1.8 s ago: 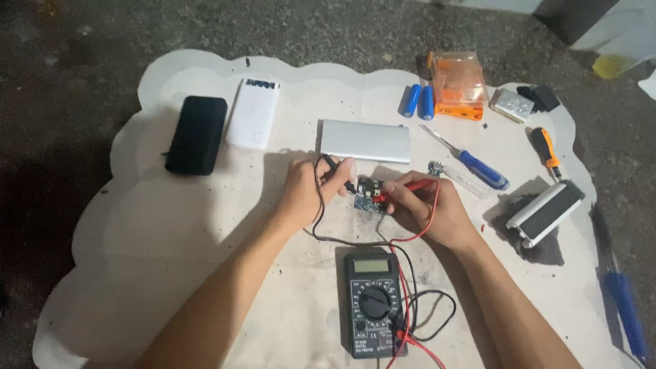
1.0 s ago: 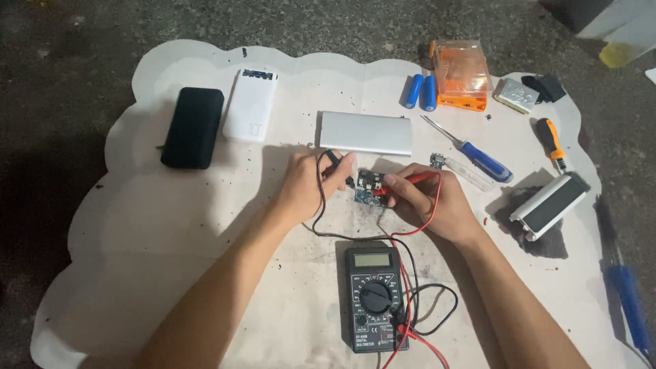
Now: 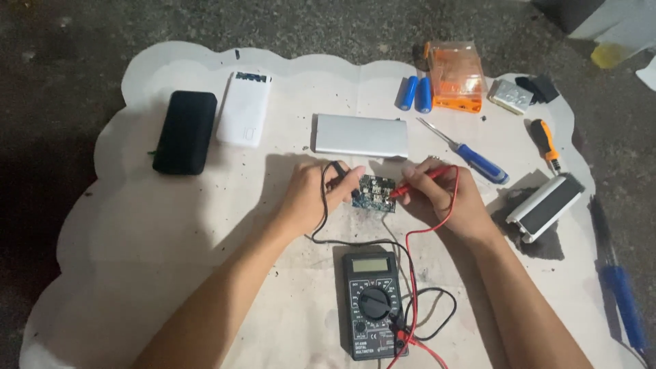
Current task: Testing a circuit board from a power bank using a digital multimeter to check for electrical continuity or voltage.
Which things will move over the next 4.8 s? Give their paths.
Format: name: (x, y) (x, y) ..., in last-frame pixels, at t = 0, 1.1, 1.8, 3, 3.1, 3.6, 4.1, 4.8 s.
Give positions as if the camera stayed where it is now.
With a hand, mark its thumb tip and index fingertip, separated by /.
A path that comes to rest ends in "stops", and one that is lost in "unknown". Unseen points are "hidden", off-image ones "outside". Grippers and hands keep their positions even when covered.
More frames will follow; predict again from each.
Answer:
red multimeter probe: (417, 181) (415, 184) (413, 190) (422, 199) (420, 200) (421, 205) (424, 211) (429, 189)
right hand: (398, 171)/(399, 189) (396, 182)/(396, 192) (393, 192)/(396, 204) (397, 203)/(399, 209) (397, 206)/(398, 210) (403, 215)/(396, 212) (405, 225)/(400, 223) (410, 194)/(404, 196)

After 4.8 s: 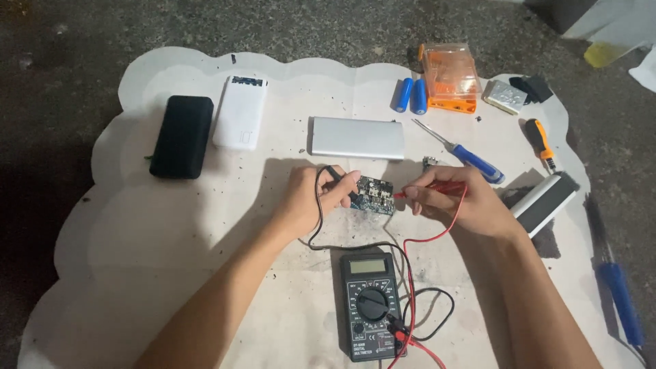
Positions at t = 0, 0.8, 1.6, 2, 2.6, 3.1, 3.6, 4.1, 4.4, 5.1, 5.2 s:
black multimeter probe: (340, 180) (347, 191) (347, 189) (350, 196) (348, 188) stops
red multimeter probe: (426, 190) (428, 210) (425, 208) (427, 209) (422, 192) (422, 196) (423, 196) (406, 198) (421, 193) (423, 197) (428, 195)
long blue circuit board: (372, 204) (372, 222) (372, 222) (371, 224) (371, 215) stops
left hand: (360, 177)/(351, 201) (364, 179)/(354, 206) (362, 180)/(359, 201) (370, 189)/(356, 215) (366, 184)/(359, 205) (363, 177)/(350, 203) (364, 178)/(347, 209) (366, 184)/(354, 209) (360, 173)/(354, 197) (363, 178)/(349, 208) (361, 178)/(349, 208)
right hand: (407, 195)/(402, 197) (411, 220)/(406, 219) (410, 219)/(403, 212) (410, 222)/(402, 216) (406, 208)/(397, 194) (400, 206)/(389, 197) (398, 202)/(392, 196) (386, 207)/(374, 195) (394, 205)/(389, 197) (401, 211)/(401, 207) (404, 206)/(404, 206)

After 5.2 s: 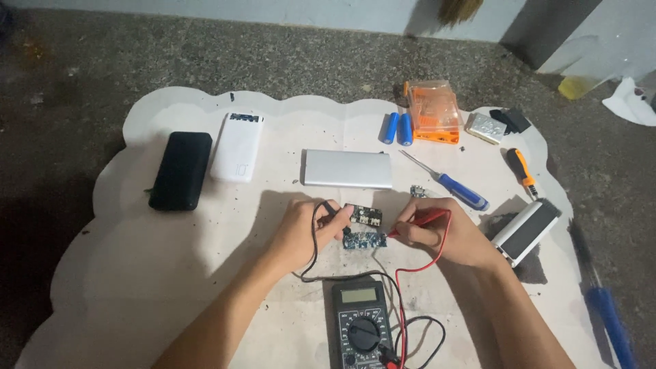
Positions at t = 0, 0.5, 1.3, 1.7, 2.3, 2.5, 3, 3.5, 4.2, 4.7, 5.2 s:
red multimeter probe: (417, 222) (415, 219) (406, 215) (406, 212) (409, 210) (404, 212) stops
right hand: (394, 234)/(395, 233) (393, 231)/(390, 229) (380, 218)/(381, 225) (382, 216)/(385, 222) (388, 206)/(388, 221) stops

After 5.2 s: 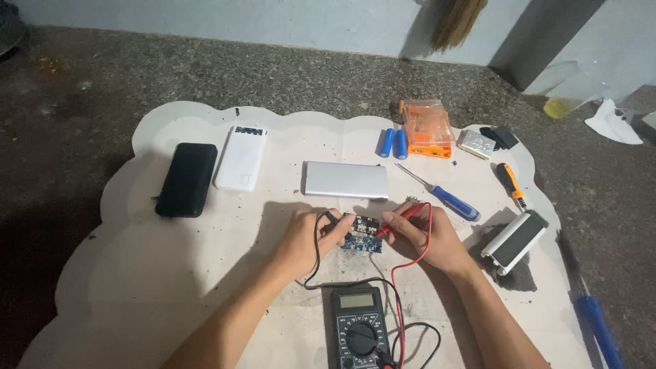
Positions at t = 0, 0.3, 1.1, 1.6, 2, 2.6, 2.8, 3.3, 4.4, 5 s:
right hand: (383, 218)/(381, 226) (382, 218)/(379, 227) (381, 221)/(380, 230) (382, 218)/(380, 226) (382, 219)/(382, 230) (377, 223)/(379, 231) (376, 222)/(380, 231) (384, 216)/(384, 230) (382, 218)/(384, 229) (374, 226)/(375, 238)

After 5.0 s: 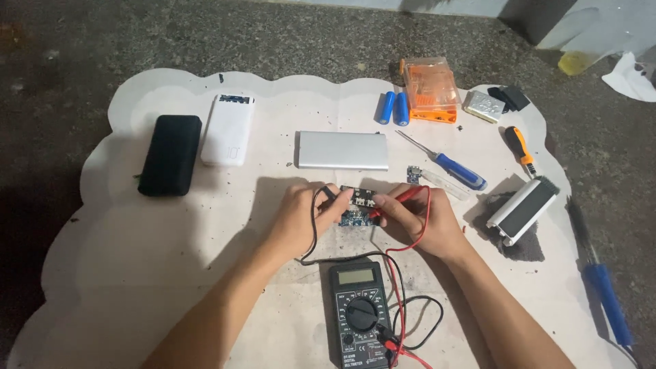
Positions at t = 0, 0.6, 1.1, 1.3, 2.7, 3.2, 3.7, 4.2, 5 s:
black multimeter probe: (333, 198) (338, 202) (339, 202) (337, 204) (329, 196) (328, 196) (328, 195) (324, 195) (304, 178)
red multimeter probe: (397, 200) (396, 201) (411, 196) (421, 195) (402, 207) (397, 208) (395, 209) (402, 218) (356, 238)
left hand: (351, 195)/(337, 219) (360, 197)/(345, 222) (362, 201)/(344, 223) (359, 202)/(342, 223) (350, 195)/(332, 220) (349, 192)/(332, 220) (346, 191)/(338, 217) (339, 188)/(333, 212) (314, 159)/(319, 181)
right hand: (371, 200)/(373, 212) (371, 205)/(375, 219) (392, 186)/(391, 206) (405, 181)/(400, 202) (382, 199)/(377, 215) (380, 203)/(375, 215) (377, 207)/(377, 219) (371, 224)/(369, 225) (342, 249)/(337, 243)

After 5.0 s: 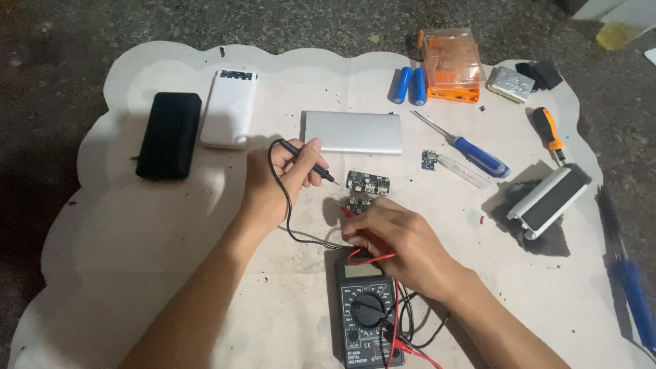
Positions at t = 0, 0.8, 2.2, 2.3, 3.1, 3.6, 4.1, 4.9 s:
black multimeter probe: (309, 162) (312, 166) (316, 169) (317, 168) (345, 176) (341, 183) (339, 239) (340, 213)
red multimeter probe: (364, 228) (456, 166) (462, 158) (452, 159) (436, 172) (436, 180) (430, 179) (431, 189)
small square USB module board: (429, 159) (427, 158) (427, 159) (427, 159) (399, 185) (399, 189) (393, 193) (388, 201)
left hand: (319, 141)/(324, 166) (325, 149)/(327, 176) (328, 152)/(330, 179) (330, 151)/(332, 178) (360, 172)/(363, 176) (365, 179)/(374, 180) (373, 207)/(383, 200) (379, 195)/(378, 199)
right hand: (348, 239)/(343, 232) (433, 166)/(440, 154) (433, 177)/(451, 149) (428, 173)/(437, 152) (400, 181)/(414, 172) (393, 198)/(412, 180) (396, 215)/(410, 182) (392, 206)/(409, 191)

